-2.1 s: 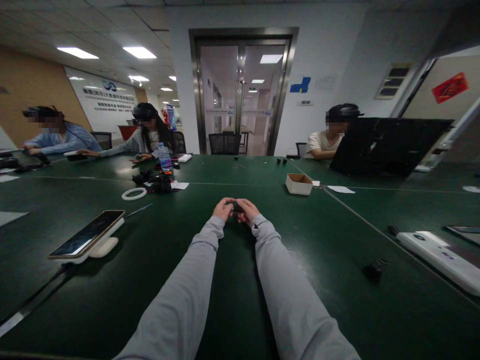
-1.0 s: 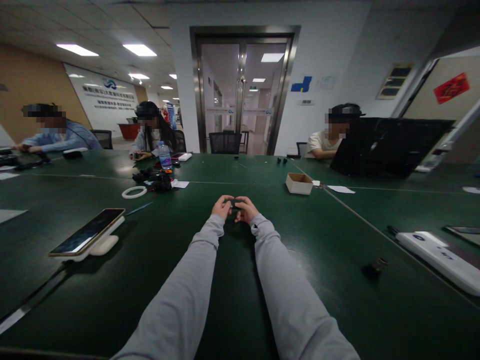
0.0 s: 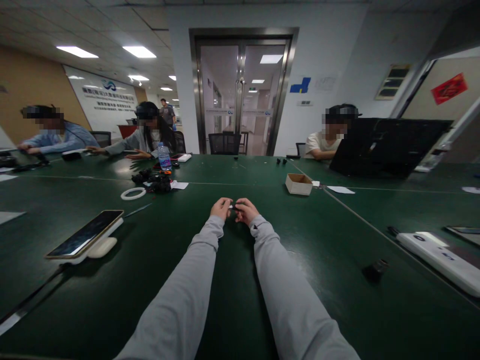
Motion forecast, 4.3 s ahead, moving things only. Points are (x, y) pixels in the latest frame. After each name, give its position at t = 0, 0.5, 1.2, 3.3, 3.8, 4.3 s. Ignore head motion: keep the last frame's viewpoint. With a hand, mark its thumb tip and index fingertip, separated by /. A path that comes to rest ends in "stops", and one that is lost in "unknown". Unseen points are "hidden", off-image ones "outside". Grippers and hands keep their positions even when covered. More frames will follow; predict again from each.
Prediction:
small black plastic mount with metal screw: (376, 270) (376, 270) (376, 270) (371, 261) (290, 228) (245, 205)
right hand: (235, 205)/(238, 202) (236, 206)/(236, 203) (236, 207)/(236, 203) (357, 261)/(353, 253) (285, 233)/(285, 225) (237, 208)/(241, 206)

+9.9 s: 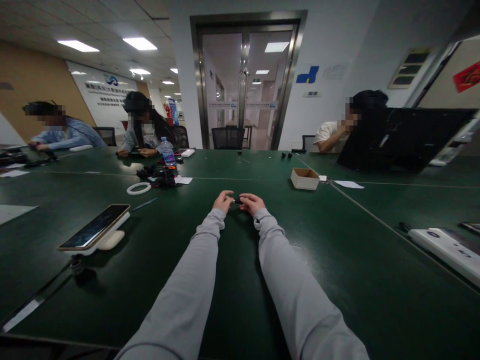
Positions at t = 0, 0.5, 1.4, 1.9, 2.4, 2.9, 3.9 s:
right hand: (239, 199)/(240, 196) (240, 200)/(240, 197) (240, 200)/(240, 197) (240, 200)/(241, 197) (240, 200)/(241, 196) (234, 211)/(238, 204) unknown

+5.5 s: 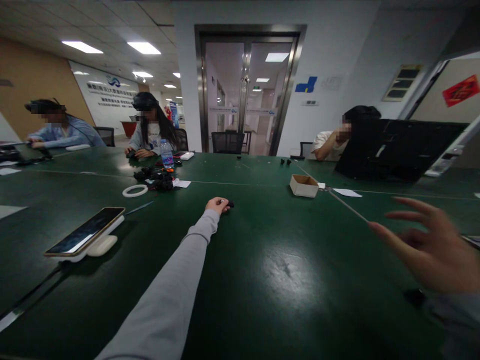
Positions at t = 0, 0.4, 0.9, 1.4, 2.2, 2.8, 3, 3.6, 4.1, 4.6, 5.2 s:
small black plastic mount with metal screw: (227, 205) (236, 204) (236, 204) (238, 203) (236, 202) (236, 203) (235, 202) (239, 205) (238, 204) (237, 207) (235, 205)
left hand: (229, 201)/(227, 201) (236, 199)/(235, 199) (232, 199)/(234, 198) (233, 200)/(232, 200) (232, 198)/(230, 205) (231, 197)/(230, 209) (230, 197)/(230, 209) (236, 200)/(233, 204) (236, 204)/(235, 201) (235, 201)/(231, 207) (228, 199)/(228, 214)
right hand: (345, 219)/(352, 197) (236, 197)/(239, 198) (240, 203)/(242, 197) (241, 200)/(241, 197) (238, 203)/(240, 198) (239, 203)/(240, 198) (239, 204)/(239, 198) (241, 199)/(242, 202) (242, 198)/(244, 207) (240, 201)/(240, 204) (238, 209)/(237, 201)

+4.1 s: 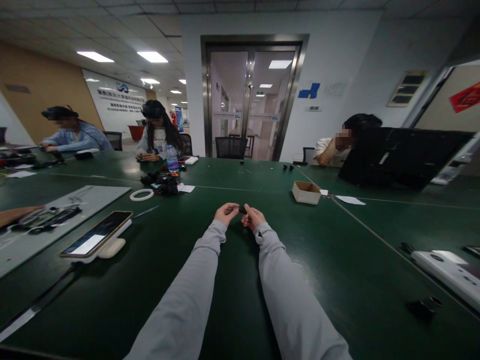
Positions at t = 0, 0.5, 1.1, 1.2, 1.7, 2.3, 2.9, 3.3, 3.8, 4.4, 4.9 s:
left hand: (239, 211)/(238, 207) (238, 207)/(234, 213) (231, 205)/(230, 220) (231, 205)/(230, 220) (235, 205)/(235, 206) (234, 205)/(232, 216) (233, 205)/(231, 217) (238, 208)/(235, 210) (238, 208)/(234, 212) (237, 207)/(234, 213) (237, 207)/(234, 204)
right hand: (245, 204)/(246, 213) (242, 208)/(243, 210) (240, 215)/(240, 207) (240, 216)/(240, 207) (243, 208)/(242, 206) (241, 211)/(242, 205) (241, 212)/(240, 205) (244, 205)/(245, 209) (243, 208)/(244, 209) stops

